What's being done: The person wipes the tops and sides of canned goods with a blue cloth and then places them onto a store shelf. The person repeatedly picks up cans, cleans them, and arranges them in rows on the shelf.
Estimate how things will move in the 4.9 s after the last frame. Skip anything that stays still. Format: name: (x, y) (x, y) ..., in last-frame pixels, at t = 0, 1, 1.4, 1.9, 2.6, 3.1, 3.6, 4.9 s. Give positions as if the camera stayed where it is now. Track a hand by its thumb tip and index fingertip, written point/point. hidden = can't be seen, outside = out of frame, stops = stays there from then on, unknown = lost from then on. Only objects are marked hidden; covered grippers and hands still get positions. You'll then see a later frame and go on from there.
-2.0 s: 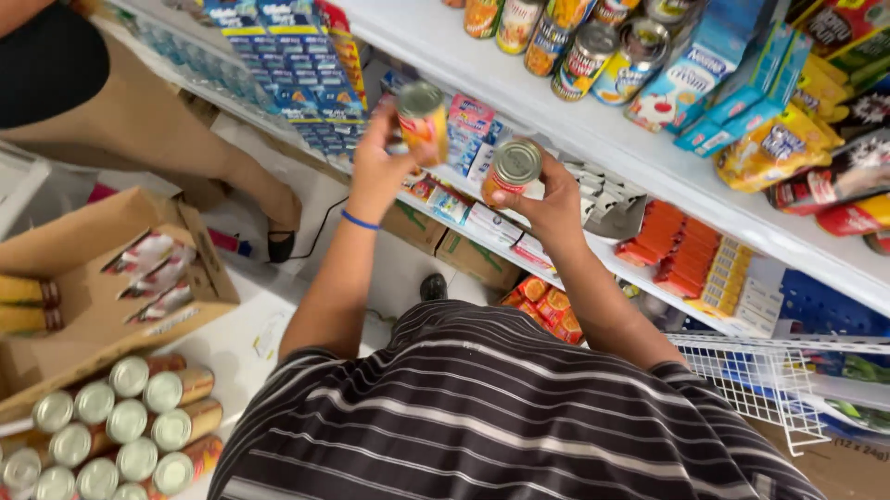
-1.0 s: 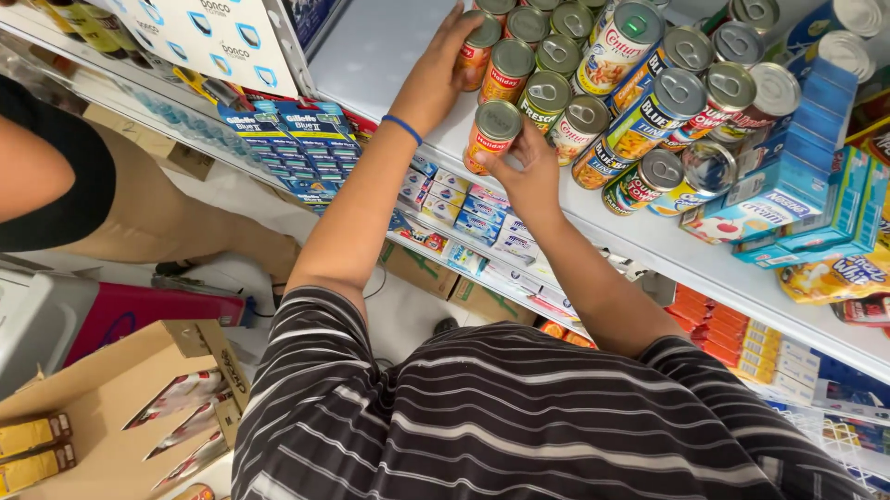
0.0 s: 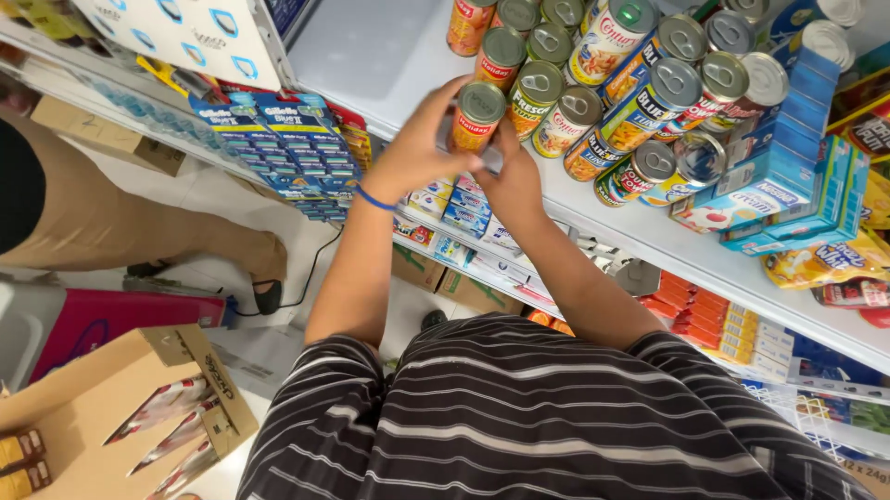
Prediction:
orange-red labeled can: (476, 118) (467, 65) (435, 51) (435, 51) hidden hidden hidden hidden
left hand: (472, 152)/(472, 78) (462, 114)/(446, 58) (431, 238)/(410, 200) (365, 410)/(344, 388) outside outside outside outside
right hand: (469, 170)/(497, 118) (472, 195)/(471, 160) (447, 248)/(438, 229) (381, 407)/(363, 397) outside outside outside outside

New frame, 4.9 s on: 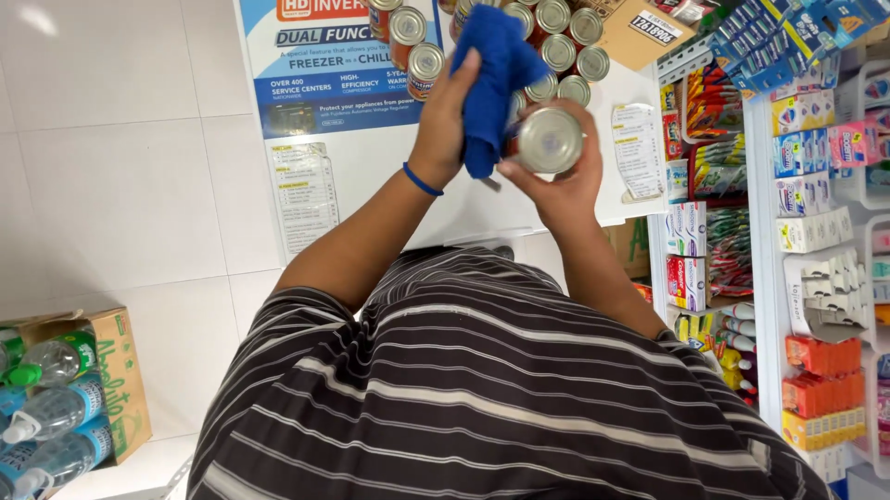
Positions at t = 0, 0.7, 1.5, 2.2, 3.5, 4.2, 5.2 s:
blue cloth: (492, 81) (489, 148) (548, 196) (337, 129) (695, 355) outside (620, 351)
orange labeled can: (545, 140) (518, 183) (619, 155) (589, 148) stops
orange labeled can: (424, 71) (424, 71) (424, 71) (417, 51) (600, 341) hidden (676, 365)
left hand: (473, 66)/(487, 41) (512, 131)/(502, 127) (553, 213)/(554, 179) (340, 120)/(323, 103) (637, 364)/(699, 321) outside (649, 306)/(645, 299)
right hand: (500, 166)/(547, 107) (486, 202)/(502, 163) (582, 164)/(639, 138) (402, 89)/(445, 35) (651, 314)/(635, 282) (733, 491)/(724, 432) (602, 357)/(657, 311)

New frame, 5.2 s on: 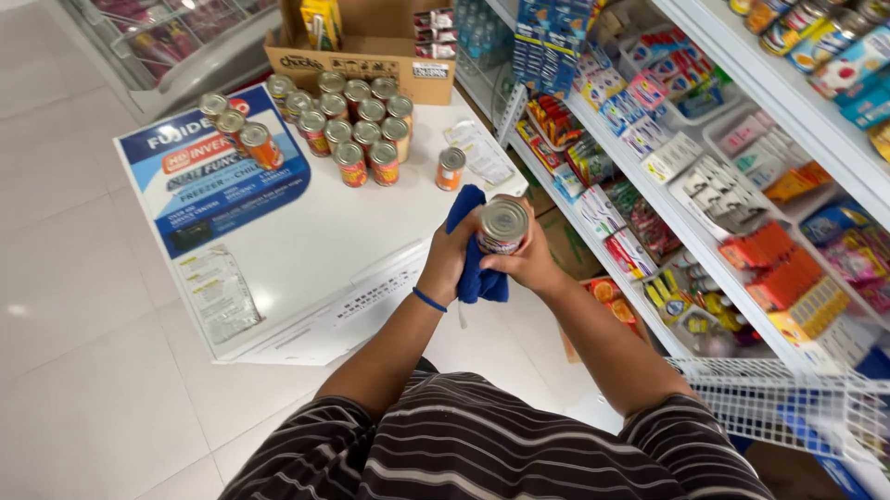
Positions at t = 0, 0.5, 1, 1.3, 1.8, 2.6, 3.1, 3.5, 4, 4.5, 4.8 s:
blue cloth: (473, 250) (467, 122) (395, 76) (311, 111) (250, 209) (184, 267) (193, 254) (176, 182) (374, 285) (510, 388) (602, 422)
orange labeled can: (501, 226) (468, 157) (445, 108) (431, 81) (398, 230) stops
orange labeled can: (259, 144) (259, 144) (259, 144) (259, 144) (259, 144) (259, 144) (202, 190) (256, 214) (384, 328) (484, 395) (548, 425)
left hand: (482, 209)/(484, 209) (483, 146)/(484, 96) (407, 62)/(385, 54) (302, 86)/(293, 92) (204, 194)/(220, 207) (198, 254)/(147, 251) (217, 259)/(196, 251) (180, 203)/(176, 173) (368, 314)/(387, 280) (525, 391)/(551, 368) (599, 428)/(636, 407)
right hand: (474, 267)/(489, 209) (451, 172)/(463, 142) (429, 138)/(442, 97) (430, 116)/(422, 80) (392, 127)/(388, 78) (241, 235)/(232, 203) (210, 209)/(217, 176) (270, 227)/(270, 203) (380, 323)/(406, 290) (458, 373)/(500, 385) (535, 402)/(569, 372)

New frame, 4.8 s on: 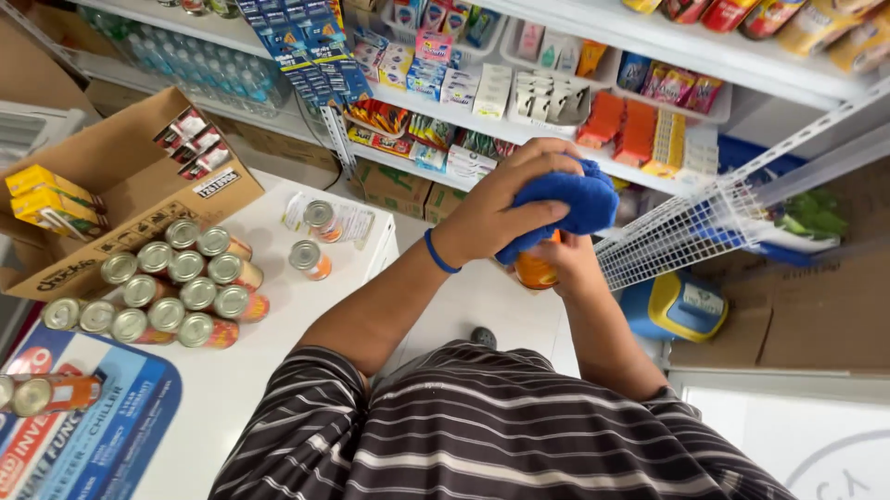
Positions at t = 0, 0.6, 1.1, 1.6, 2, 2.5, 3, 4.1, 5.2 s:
blue cloth: (567, 206) (864, 98) (632, 27) outside (50, 15) (78, 229) (77, 265) outside outside
orange labeled can: (538, 264) (622, 126) (520, 151) (452, 130) (363, 151) (296, 190) (314, 177) (376, 177) (376, 177)
orange Argentina can: (56, 394) (56, 394) (56, 394) (56, 394) (56, 394) (56, 394) (56, 394) (56, 394) (111, 340)
orange Argentina can: (6, 393) (6, 393) (6, 393) (6, 393) hidden hidden hidden (2, 333) (197, 321)
left hand: (568, 210)/(585, 175) (653, 238)/(652, 185) (493, 115)/(508, 114) (391, 111)/(322, 85) (339, 132)/(289, 108) (211, 258)/(153, 255) (197, 285)/(145, 285) (55, 340)/(32, 340) (201, 322)/(175, 316)
right hand: (519, 258)/(533, 218) (621, 166)/(630, 128) (526, 192)/(521, 110) (454, 131)/(441, 93) (350, 185)/(330, 140) (295, 205)/(274, 171) (312, 192)/(301, 159) (172, 330)/(141, 295) (275, 333)/(254, 297)

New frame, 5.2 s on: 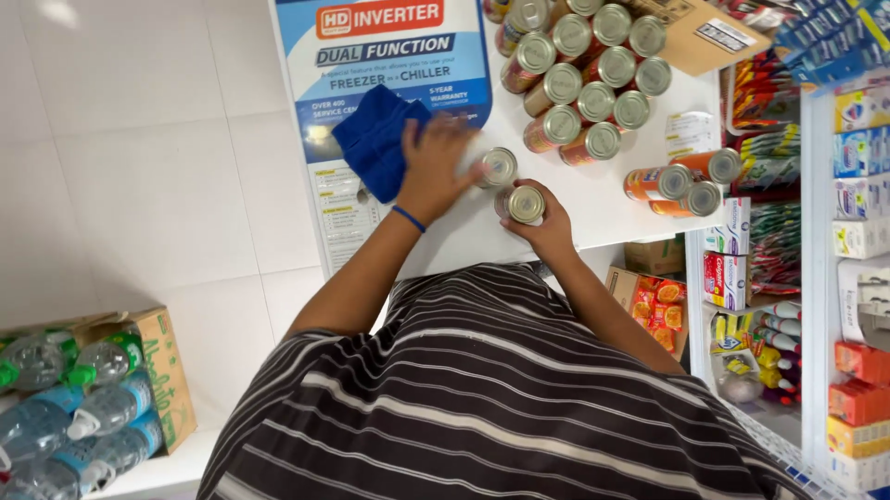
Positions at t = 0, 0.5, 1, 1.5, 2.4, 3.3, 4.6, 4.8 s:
blue cloth: (378, 139) (533, 164) outside outside outside outside outside (769, 430)
orange Argentina can: (521, 204) (646, 257) (719, 451) outside outside outside (744, 401) (720, 349)
orange Argentina can: (494, 169) (642, 318) stops
left hand: (492, 172)/(478, 133) (468, 103)/(442, 75) outside outside outside outside (838, 465)/(853, 429) (720, 361)/(691, 317)
right hand: (500, 229)/(521, 185) (611, 262)/(643, 228) (699, 418)/(725, 388) outside outside outside (730, 423)/(771, 401) (706, 368)/(744, 348)

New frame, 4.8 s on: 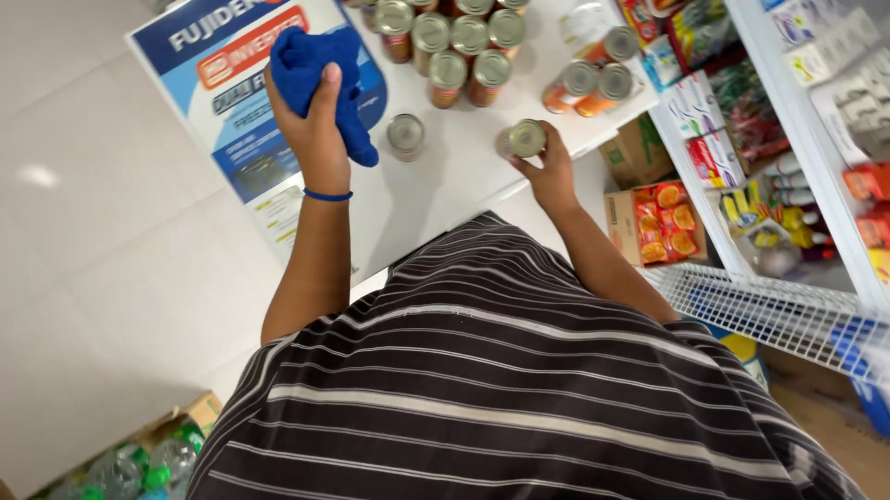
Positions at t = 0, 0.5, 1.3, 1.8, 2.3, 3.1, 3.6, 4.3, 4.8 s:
blue cloth: (323, 83) (232, 99) (300, 60) (342, 40) (308, 35) (363, 71) (352, 74) stops
orange Argentina can: (521, 140) (489, 118) (489, 118) (489, 118) (489, 118) (489, 118) (521, 108) (754, 43) outside
orange Argentina can: (405, 136) (405, 136) (377, 110) (433, 89) (411, 43) (531, 96) (624, 132) (854, 106) outside
left hand: (335, 74)/(294, 46) (242, 92)/(201, 70) (344, 120)/(326, 62) (381, 100)/(372, 50) (362, 101)/(348, 31) (407, 94)/(369, 43) (515, 149)/(514, 84) (754, 100)/(768, 28) outside
right hand: (514, 163)/(533, 125) (406, 154)/(413, 90) (363, 126)/(353, 83) (407, 109)/(414, 73) (398, 80)/(407, 24) (500, 116)/(531, 68) (648, 134)/(641, 111) (867, 123)/outside outside

